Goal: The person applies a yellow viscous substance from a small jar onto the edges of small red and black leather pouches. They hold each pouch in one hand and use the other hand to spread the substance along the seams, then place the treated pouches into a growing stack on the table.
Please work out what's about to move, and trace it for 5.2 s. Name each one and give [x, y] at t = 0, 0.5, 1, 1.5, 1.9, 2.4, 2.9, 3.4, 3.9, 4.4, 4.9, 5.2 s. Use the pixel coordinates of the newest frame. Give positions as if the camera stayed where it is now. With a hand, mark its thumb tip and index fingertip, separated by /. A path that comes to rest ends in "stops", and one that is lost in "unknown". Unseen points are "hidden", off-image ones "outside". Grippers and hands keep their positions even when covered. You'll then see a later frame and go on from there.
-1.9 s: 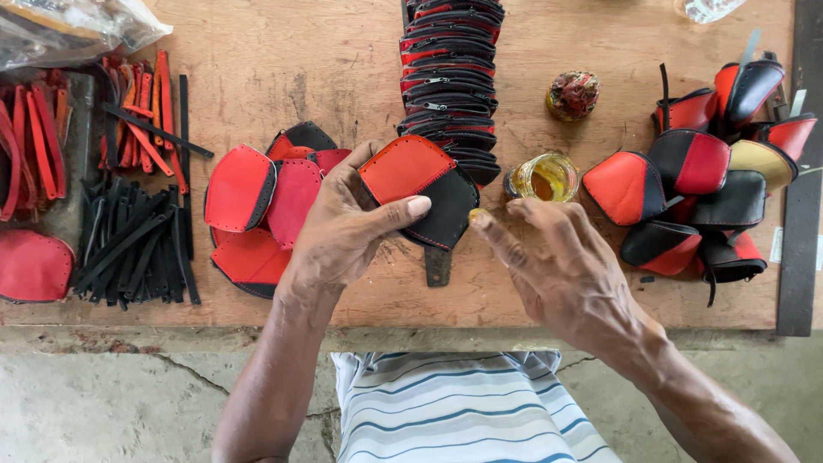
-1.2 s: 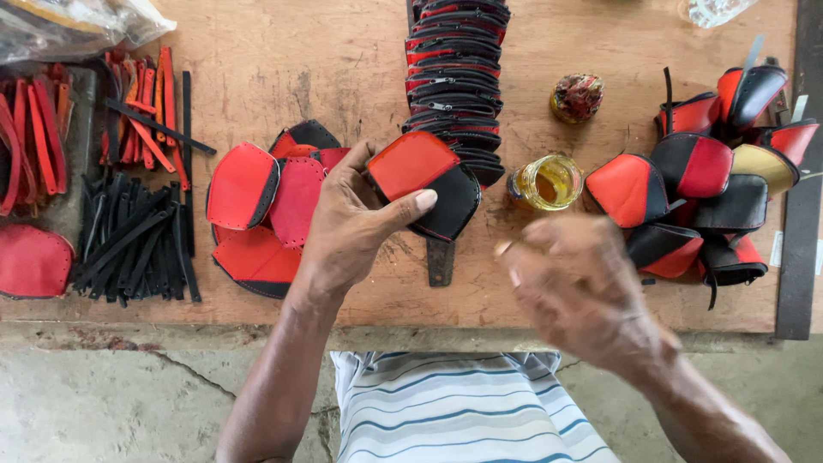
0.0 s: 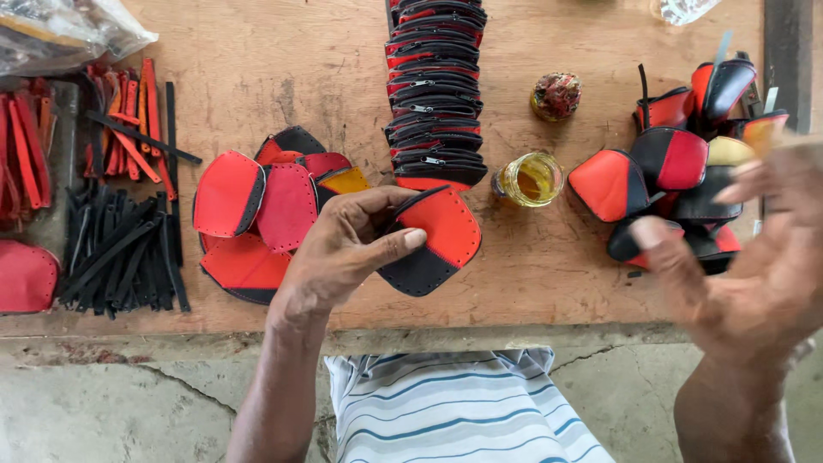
half red, half black leather pouch: [430, 240] [416, 272] [416, 271] [421, 274] [422, 258] [420, 245] [414, 231] [418, 232] [399, 215] [394, 202] [390, 195] [387, 194]
left hand: [421, 236]/[430, 202] [418, 267]/[434, 234] [418, 266]/[435, 232] [423, 272]/[438, 234] [417, 252]/[428, 216] [414, 245]/[409, 199] [410, 241]/[398, 190] [414, 245]/[417, 182] [396, 221]/[395, 168] [394, 209]/[394, 163] [391, 201]/[389, 157] [392, 200]/[385, 156]
right hand: [637, 218]/[738, 143] [511, 330]/[485, 237] [518, 343]/[489, 275] [509, 329]/[476, 235] [537, 351]/[500, 283] [505, 323]/[478, 227] [491, 324]/[462, 246] [489, 317]/[469, 221] [487, 324]/[458, 254] [477, 310]/[451, 249] [475, 275]/[458, 222] [474, 278]/[445, 239]

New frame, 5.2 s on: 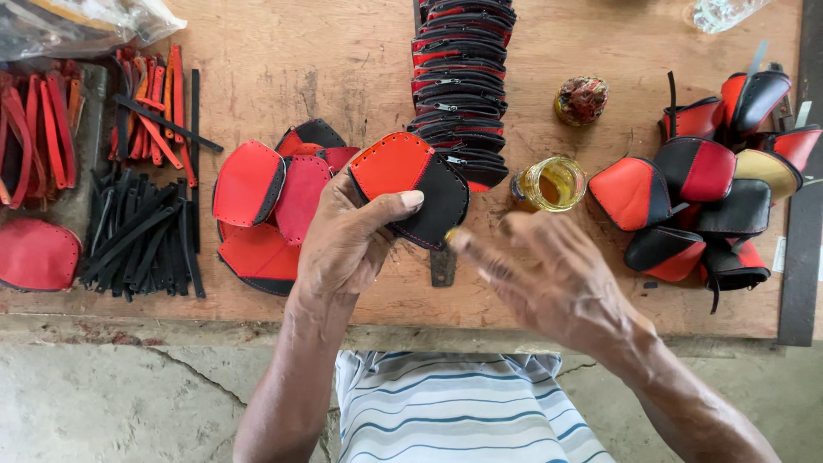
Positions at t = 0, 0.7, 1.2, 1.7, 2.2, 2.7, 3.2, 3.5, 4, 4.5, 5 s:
half red, half black leather pouch: [409, 190] [405, 187] [448, 232] [460, 197] [463, 188] [462, 185] [464, 197] stops
red leather pouch with black edge strip: [249, 183] [249, 183] [249, 183] [249, 183] [249, 183] [249, 183] [249, 183] [285, 194] [317, 212] [340, 231] [411, 278]
crimson leather pouch: [302, 197] [302, 197] [302, 197] [302, 197] [302, 197] [302, 197] [302, 197] [302, 197] [302, 197] [302, 197] [389, 245]
left hand: [412, 197]/[407, 152] [407, 195]/[400, 151] [447, 236]/[447, 216] [475, 202]/[486, 188] [481, 195]/[487, 180] [480, 197]/[484, 171] [334, 206]/[275, 163] [339, 223]/[272, 174] [348, 236]/[304, 179] [377, 261]/[335, 201] [421, 294]/[427, 269]
right hand: [490, 279]/[464, 239] [482, 306]/[445, 280] [560, 255]/[571, 220] [581, 231]/[603, 196] [578, 236]/[596, 198] [568, 241]/[587, 201] [486, 256]/[484, 216] [459, 249]/[444, 205] [488, 249]/[485, 196] [578, 259]/[579, 201] [586, 249]/[585, 201]

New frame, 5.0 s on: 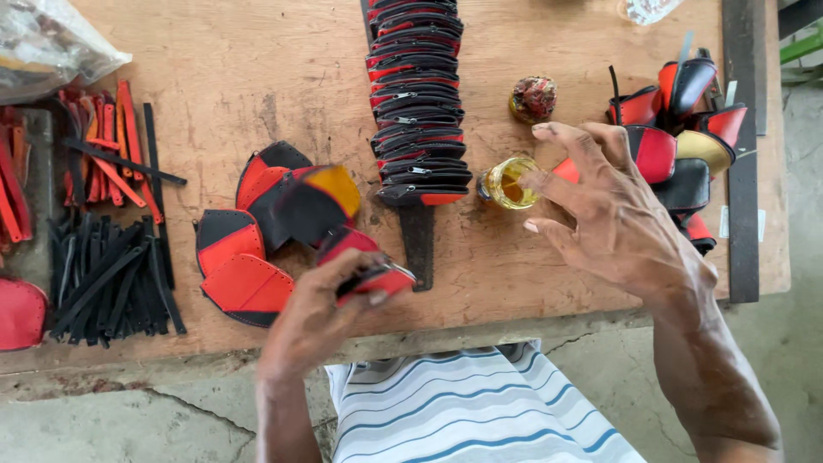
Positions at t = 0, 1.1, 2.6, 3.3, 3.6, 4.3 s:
red leather pouch with black edge strip: [374, 280] [437, 295] [408, 278] [401, 263] [400, 292] [396, 265]
crimson leather pouch: [347, 251] [329, 252] stops
black and yellow leather pouch: [318, 203] [310, 183] stops
left hand: [386, 295]/[389, 270] [447, 297]/[454, 272] [414, 275]/[420, 243] [404, 258]/[412, 230] [407, 294]/[417, 265] [396, 258]/[412, 229]
right hand: [536, 232]/[529, 186] [514, 342]/[514, 246] [475, 319]/[458, 273] [470, 294]/[431, 288] [462, 294]/[432, 272] [453, 302]/[423, 257]

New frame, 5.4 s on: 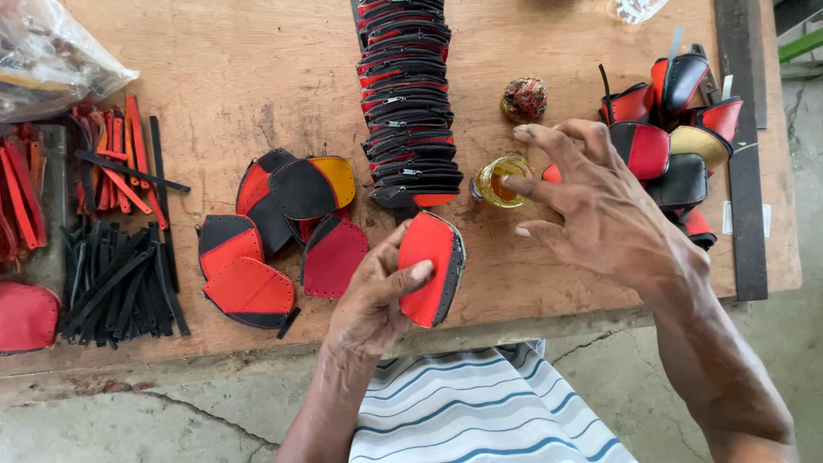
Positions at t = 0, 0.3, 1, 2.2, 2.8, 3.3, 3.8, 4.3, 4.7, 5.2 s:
red leather pouch with black edge strip: [431, 268] [444, 269] [436, 259] [420, 259] [396, 252] [394, 250] [391, 247] [406, 252] stops
left hand: [426, 266]/[436, 221] [445, 273]/[456, 227] [437, 264]/[449, 224] [418, 259]/[430, 233] [398, 237]/[402, 226] [396, 252]/[408, 232] [394, 246]/[400, 224] [408, 260]/[409, 228] [414, 262]/[407, 226] [410, 252]/[407, 224]
right hand: [522, 237]/[514, 183] [510, 222]/[495, 187] [511, 337]/[490, 227] [465, 286]/[450, 212] [456, 295]/[421, 266] [460, 266]/[427, 225] [457, 296]/[415, 277] [526, 235]/[516, 183] [526, 227]/[512, 180] [502, 297]/[492, 221]

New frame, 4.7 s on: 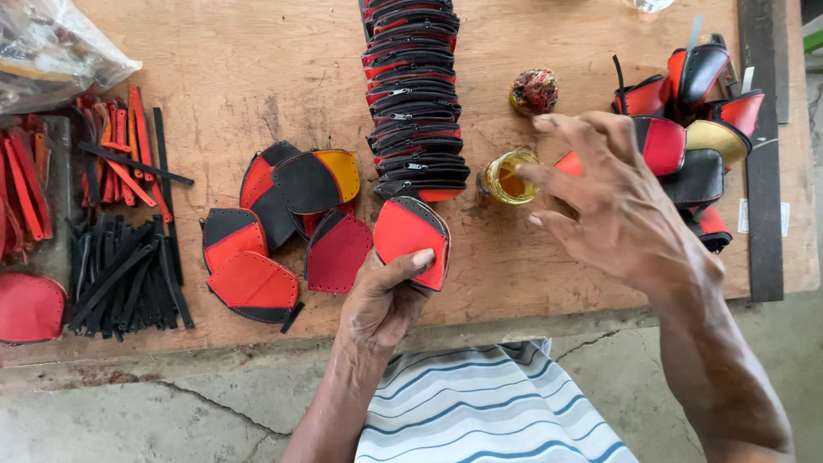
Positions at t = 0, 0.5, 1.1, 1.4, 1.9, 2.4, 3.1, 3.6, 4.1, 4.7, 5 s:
red leather pouch with black edge strip: [411, 243] [415, 242] [411, 230] [409, 225] [404, 222] [403, 217] [419, 266] [395, 283] [397, 299] stops
left hand: [422, 257]/[415, 219] [418, 246]/[416, 218] [411, 238]/[415, 219] [406, 231]/[414, 215] [401, 227]/[409, 213] [399, 231]/[413, 214] [411, 281]/[440, 248] [399, 278]/[418, 261] [403, 297]/[426, 275] stops
right hand: [538, 223]/[525, 174] [512, 295]/[504, 217] [469, 311]/[444, 246] [476, 283]/[439, 264] [491, 272]/[436, 259] [466, 267]/[421, 260] [471, 257]/[438, 234] [483, 285]/[459, 246] [479, 283]/[446, 255] [492, 277]/[463, 274] [479, 271]/[444, 256]

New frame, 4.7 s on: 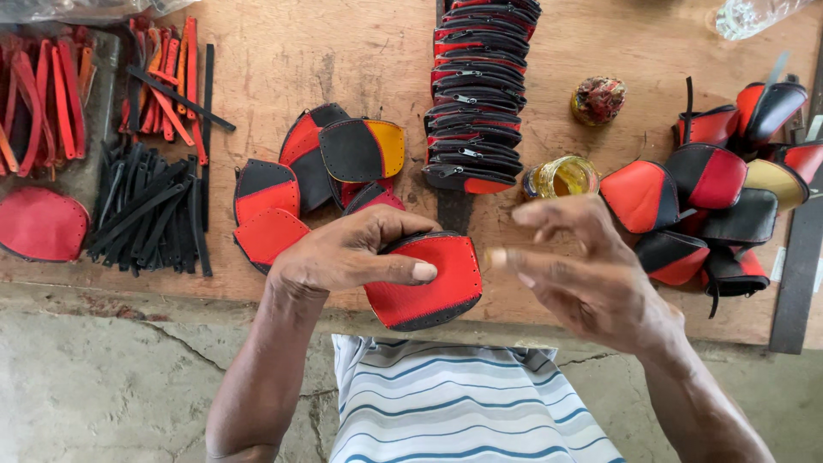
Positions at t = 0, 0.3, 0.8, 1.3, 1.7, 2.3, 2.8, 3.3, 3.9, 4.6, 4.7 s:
red leather pouch with black edge strip: [424, 280] [428, 282] [422, 258] [432, 245] [431, 233] [434, 220] [431, 202] [423, 198] [413, 190] [403, 180] [403, 180]
left hand: [432, 278]/[457, 262] [435, 280]/[460, 259] [425, 253]/[451, 231] [427, 250]/[451, 214] [421, 240]/[445, 195] [423, 229]/[445, 181] [420, 216]/[433, 162] [424, 217]/[423, 158] [423, 206]/[415, 148] [418, 193]/[409, 147] [419, 192]/[410, 146]
right hand: [524, 278]/[502, 268] [511, 269]/[484, 247] [521, 282]/[498, 271] [515, 252]/[492, 228] [527, 250]/[491, 226] [530, 245]/[494, 225] [515, 276]/[472, 263] [526, 248]/[474, 226] [536, 244]/[475, 206] [508, 239]/[460, 221] [503, 241]/[460, 228]

